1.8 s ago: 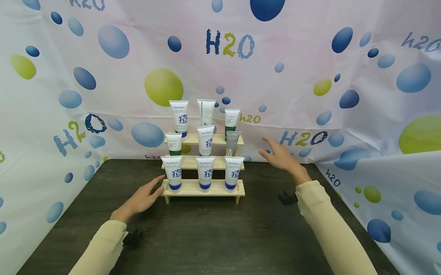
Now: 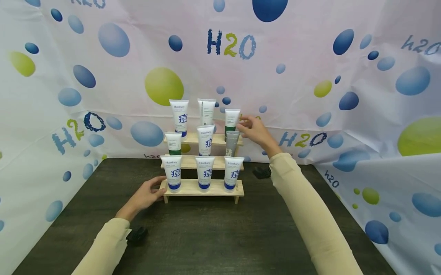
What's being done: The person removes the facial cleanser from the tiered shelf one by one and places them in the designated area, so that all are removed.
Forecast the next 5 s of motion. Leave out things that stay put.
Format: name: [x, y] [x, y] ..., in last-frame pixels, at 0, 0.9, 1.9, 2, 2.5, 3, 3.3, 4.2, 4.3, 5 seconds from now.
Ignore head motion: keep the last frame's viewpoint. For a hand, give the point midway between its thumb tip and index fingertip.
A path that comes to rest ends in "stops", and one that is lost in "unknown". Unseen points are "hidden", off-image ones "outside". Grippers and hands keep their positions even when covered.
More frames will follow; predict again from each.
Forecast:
small green and white cleanser tube: [231, 125] [231, 124] [244, 118] [247, 118] [259, 125] [261, 146] [257, 160] [253, 181] [252, 183] [253, 189]
right hand: [238, 121] [234, 121] [247, 114] [250, 114] [262, 119] [264, 141] [260, 155] [255, 176] [255, 177] [255, 183]

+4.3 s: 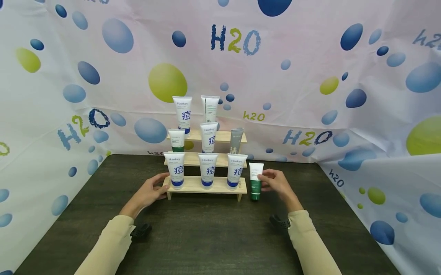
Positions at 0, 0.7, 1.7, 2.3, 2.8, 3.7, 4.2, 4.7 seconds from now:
small green and white cleanser tube: [256, 181] [256, 188] stops
right hand: [258, 175] [258, 182] [258, 183] [258, 183] [260, 184] [264, 164] [256, 136] [237, 117]

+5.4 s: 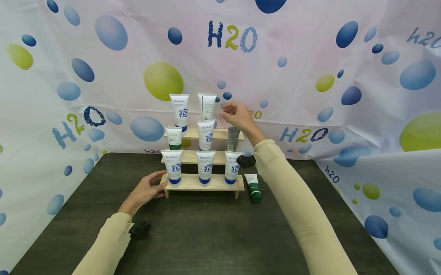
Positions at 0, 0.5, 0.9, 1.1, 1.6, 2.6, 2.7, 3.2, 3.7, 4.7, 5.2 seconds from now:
tall white cleanser tube with green cap: [207, 112] [207, 112] [207, 112] [207, 113] [208, 113] [234, 93] [237, 93] [252, 107] [263, 121] [273, 147] [274, 153]
right hand: [220, 111] [213, 110] [213, 108] [212, 107] [210, 108] [238, 84] [242, 84] [256, 96] [267, 110] [276, 137] [277, 144]

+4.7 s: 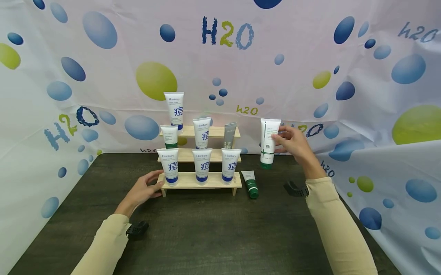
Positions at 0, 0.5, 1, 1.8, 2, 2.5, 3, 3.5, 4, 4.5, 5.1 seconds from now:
tall white cleanser tube with green cap: [269, 144] [271, 150] [273, 158] [272, 165] [271, 166] [270, 169] [271, 173] [270, 176] [268, 177] stops
right hand: [272, 133] [274, 141] [275, 148] [274, 154] [273, 156] [272, 159] [272, 163] [270, 165] [270, 167] [271, 166] [269, 170]

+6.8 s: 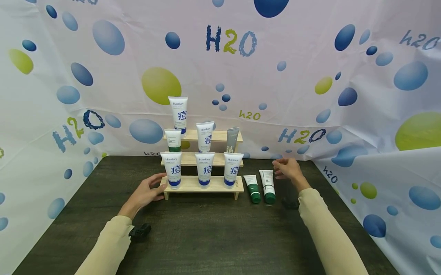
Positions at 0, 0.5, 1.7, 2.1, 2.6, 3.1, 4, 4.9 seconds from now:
white and blue cleanser tube: [179, 116] [179, 116] [179, 116] [179, 116] [179, 116] [179, 117] [178, 118] [189, 91]
right hand: [274, 162] [264, 148] [229, 118] [209, 111] [187, 106] [179, 104] [179, 112] [192, 83]

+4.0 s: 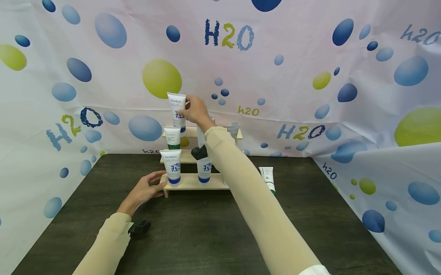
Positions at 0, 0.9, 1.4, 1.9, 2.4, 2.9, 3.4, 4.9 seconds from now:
white and blue cleanser tube: [178, 113] [189, 86] [207, 94] [218, 110] [233, 122] [249, 136] [259, 145] [279, 163]
right hand: [178, 107] [190, 78] [209, 84] [220, 97] [235, 110] [253, 125] [263, 135] [281, 154]

